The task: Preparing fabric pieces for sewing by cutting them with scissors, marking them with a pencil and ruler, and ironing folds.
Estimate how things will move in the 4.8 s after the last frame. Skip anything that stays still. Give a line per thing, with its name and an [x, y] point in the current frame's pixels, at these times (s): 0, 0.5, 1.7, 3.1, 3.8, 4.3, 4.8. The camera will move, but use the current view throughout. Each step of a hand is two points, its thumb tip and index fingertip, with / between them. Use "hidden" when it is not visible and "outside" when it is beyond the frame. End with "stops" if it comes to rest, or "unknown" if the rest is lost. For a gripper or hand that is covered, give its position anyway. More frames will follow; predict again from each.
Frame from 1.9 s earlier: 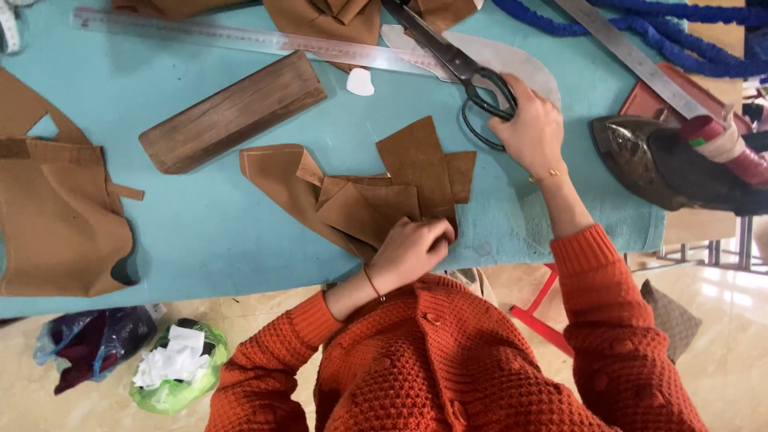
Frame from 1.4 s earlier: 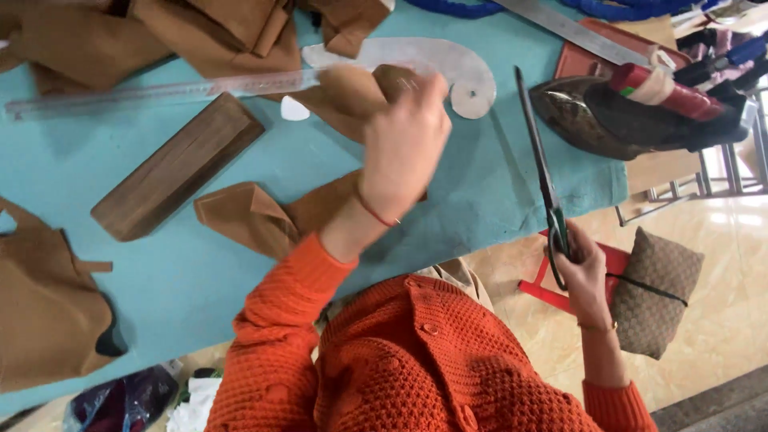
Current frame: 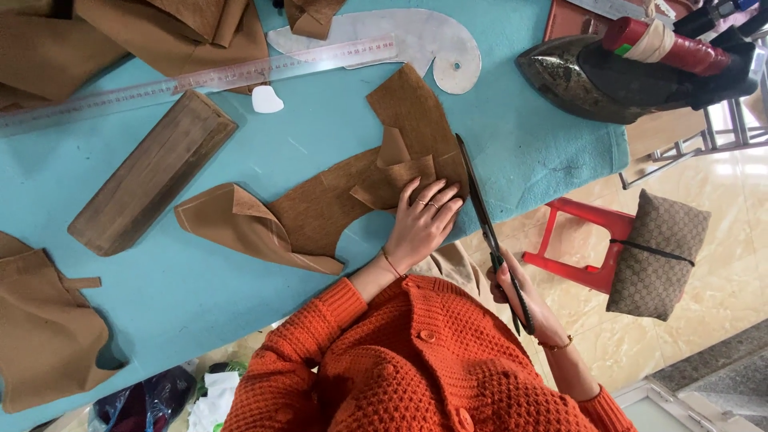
black tailor's scissors: [491, 240] [490, 238] [419, 38] [427, 5] stops
large curved brown fabric piece: [342, 196] [342, 194] [362, 173] [304, 166] [301, 168] [297, 167] [305, 165]
left hand: [455, 208]/[461, 202] [454, 208]/[460, 202] [364, 187]/[348, 183] [272, 173]/[273, 181] [268, 182]/[271, 187] [256, 189]/[256, 189] [218, 203]/[216, 193]
right hand: [501, 266]/[483, 252] [500, 262]/[482, 241] [437, 81]/[443, 23] [407, 111]/[394, 114] [408, 107]/[391, 113] [434, 123]/[409, 131] [337, 135]/[318, 136]

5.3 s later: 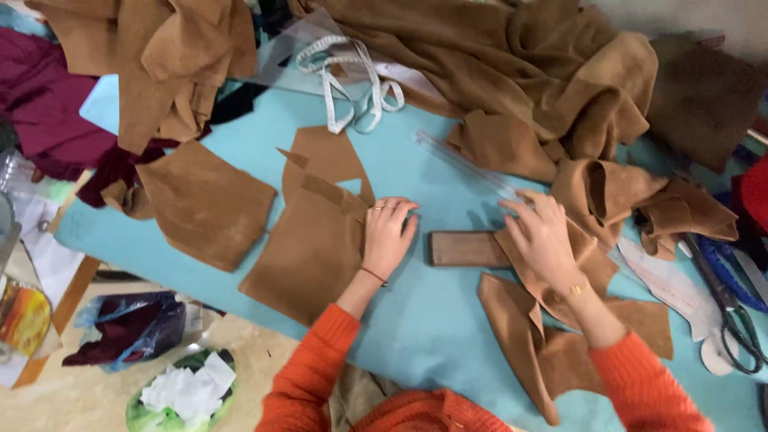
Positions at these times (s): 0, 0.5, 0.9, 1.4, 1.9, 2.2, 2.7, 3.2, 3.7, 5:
newspaper pattern piece: hidden outside outside outside [479, 224] [539, 285] [581, 312] [583, 304] [598, 308] [590, 292]
left hand: [413, 218]/[416, 210] [414, 192]/[419, 186] [426, 203]/[429, 195] [430, 205]/[432, 200] [425, 206]/[423, 206] [417, 201]/[419, 195] [631, 367]/[644, 352] [626, 351]/[634, 317] [536, 280]/[531, 247] [638, 373]/[640, 329]
right hand: [508, 219]/[501, 204] [452, 18]/[459, 5] outside outside [529, 288]/[525, 285] [598, 370]/[596, 361] [647, 340]/[656, 317] [656, 329]/[669, 315] [667, 328]/[676, 317] [698, 282]/[699, 274]

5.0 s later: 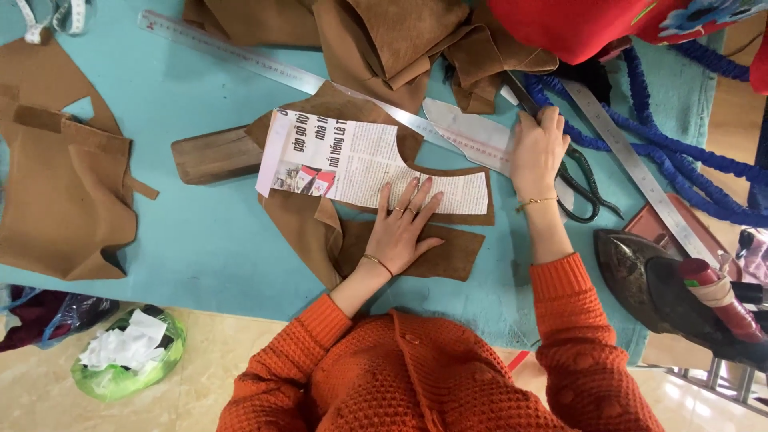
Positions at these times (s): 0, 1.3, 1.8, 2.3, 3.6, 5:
white tailor's chalk: [509, 95] [511, 95] [480, 191] [479, 225] stops
left hand: [443, 242]/[441, 195] [442, 234]/[443, 193] [440, 233]/[441, 193] [429, 228]/[429, 186] [415, 219]/[420, 181] [421, 224]/[423, 188]
right hand: [520, 127]/[521, 117] [509, 103]/[519, 87] [472, 191]/[480, 185] [473, 225]/[481, 228] stops

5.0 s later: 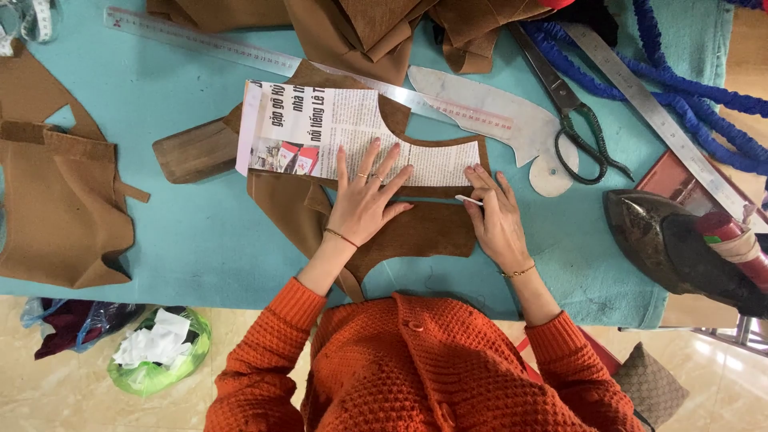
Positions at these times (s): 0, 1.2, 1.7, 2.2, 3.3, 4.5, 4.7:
white tailor's chalk: [468, 199] [472, 199] [467, 162] [435, 136] [450, 158] [444, 164] [444, 164]
left hand: [413, 204]/[412, 166] [440, 187]/[458, 175] [437, 190]/[456, 179] [438, 189]/[455, 177] [394, 179]/[403, 173] [388, 182]/[384, 182] [384, 182]/[382, 182]
right hand: [463, 199]/[472, 203] [465, 199]/[474, 200] [464, 167]/[468, 160] [439, 136]/[436, 127] [456, 156]/[454, 153] [450, 161]/[448, 159] [450, 160]/[448, 158]

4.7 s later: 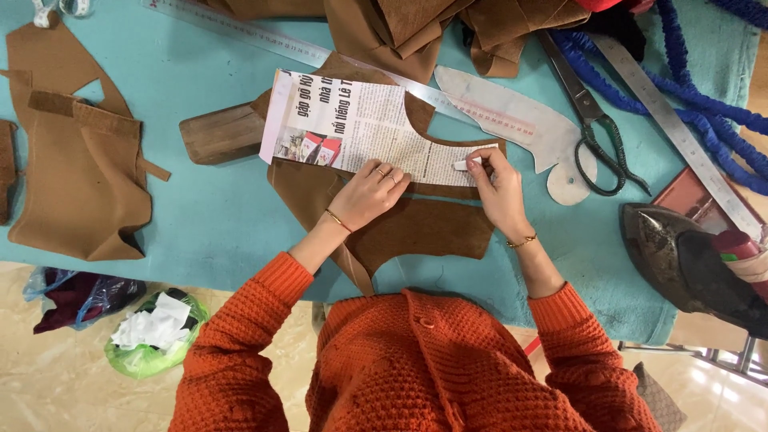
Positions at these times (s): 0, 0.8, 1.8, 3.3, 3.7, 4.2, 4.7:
white tailor's chalk: [464, 164] [458, 172] [447, 191] [464, 197] [465, 198] [486, 207] [526, 185]
left hand: [403, 178]/[401, 178] [407, 181]/[402, 182] [406, 182]/[400, 183] [421, 194]/[431, 162] [427, 185]/[431, 164] [423, 195]/[436, 171] [426, 197]/[434, 174]
right hand: [471, 161]/[469, 159] [459, 173]/[458, 169] [444, 190]/[447, 189] [461, 197]/[463, 195] [461, 197]/[464, 195] [485, 206]/[486, 204] [532, 184]/[529, 185]

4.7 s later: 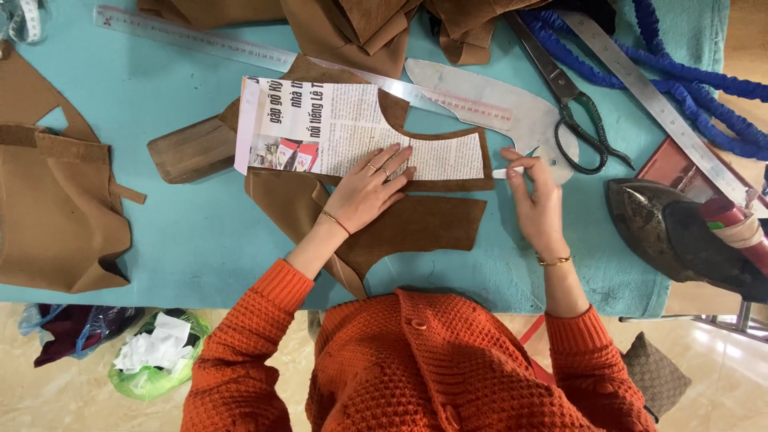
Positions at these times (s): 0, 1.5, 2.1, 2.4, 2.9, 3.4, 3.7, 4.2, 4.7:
white tailor's chalk: [505, 173] [455, 185] [455, 186] [464, 183] [419, 132] [406, 134] [410, 119] [422, 134] [464, 128]
left hand: [408, 193]/[414, 170] [405, 185]/[408, 167] [426, 165]/[429, 156] [426, 178]/[438, 155] [423, 185]/[438, 156] [423, 188]/[438, 163] [423, 184]/[440, 157] [427, 181]/[445, 158] [429, 176]/[446, 158]
right hand: [511, 172]/[509, 173] [452, 185]/[454, 183] [453, 186]/[455, 184] [464, 181]/[463, 181] [419, 135]/[421, 130] [408, 138]/[413, 132] [411, 118]/[413, 115] [419, 138]/[425, 136] [464, 132]/[472, 133]

